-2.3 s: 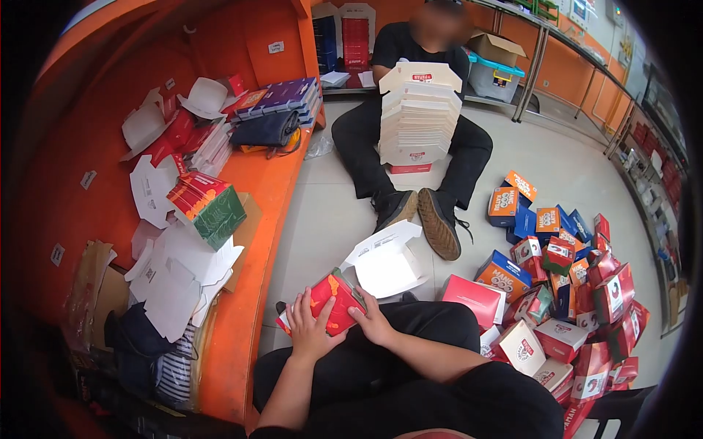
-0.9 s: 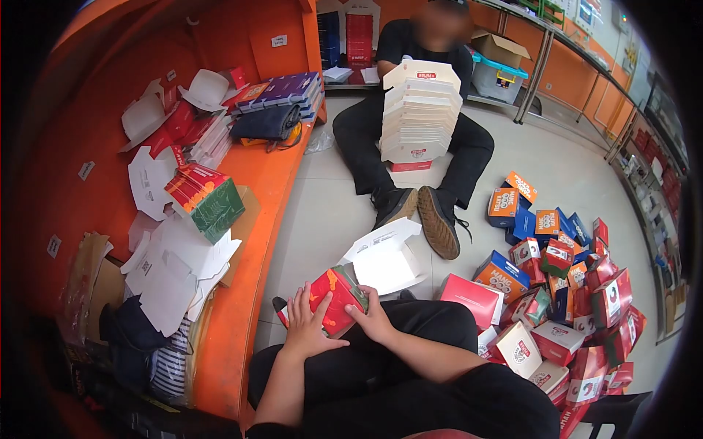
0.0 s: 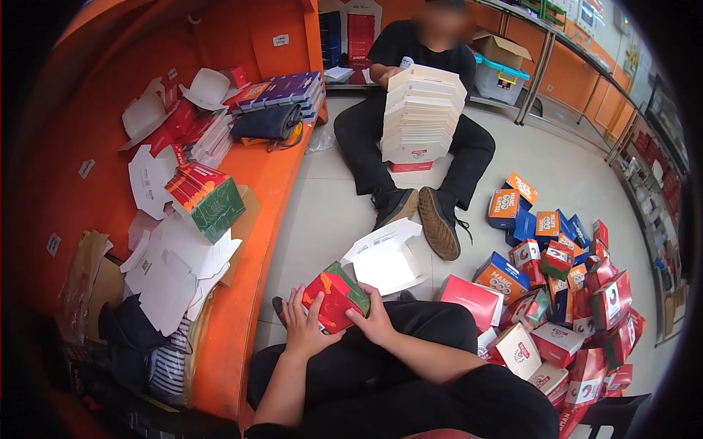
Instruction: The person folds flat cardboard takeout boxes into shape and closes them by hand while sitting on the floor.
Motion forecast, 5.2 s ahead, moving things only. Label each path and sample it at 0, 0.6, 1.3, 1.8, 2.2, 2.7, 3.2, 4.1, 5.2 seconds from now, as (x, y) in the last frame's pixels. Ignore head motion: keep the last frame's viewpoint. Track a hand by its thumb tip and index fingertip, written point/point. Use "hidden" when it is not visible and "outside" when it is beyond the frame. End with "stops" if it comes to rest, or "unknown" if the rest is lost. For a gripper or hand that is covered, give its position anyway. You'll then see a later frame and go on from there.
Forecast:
red and green takeout box: (332, 297) (331, 296) (332, 296) (333, 296) (332, 296) (332, 295) (332, 296) (313, 296) (307, 291)
left hand: (340, 331)/(320, 292) (339, 329)/(316, 293) (340, 329)/(320, 291) (340, 329)/(320, 291) (342, 330)/(321, 287) (340, 327)/(321, 289) (341, 330)/(323, 292) (333, 324)/(285, 287) (325, 312)/(279, 279)
right hand: (345, 312)/(360, 285) (359, 304)/(359, 281) (360, 300)/(356, 284) (359, 300)/(356, 285) (357, 293)/(355, 284) (356, 298)/(355, 283) (359, 297)/(357, 285) (394, 208)/(418, 246) unknown

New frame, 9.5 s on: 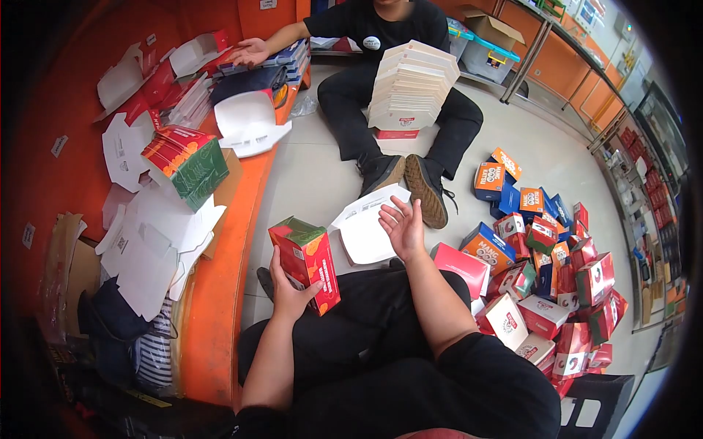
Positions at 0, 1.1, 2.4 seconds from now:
red and green takeout box: (304, 261) (306, 260) (323, 259)
left hand: (320, 282)/(274, 248) (323, 285)/(278, 247) (334, 294)/(311, 252)
right hand: (420, 199)/(391, 198) (405, 200)/(381, 201) (343, 255)/(336, 237)

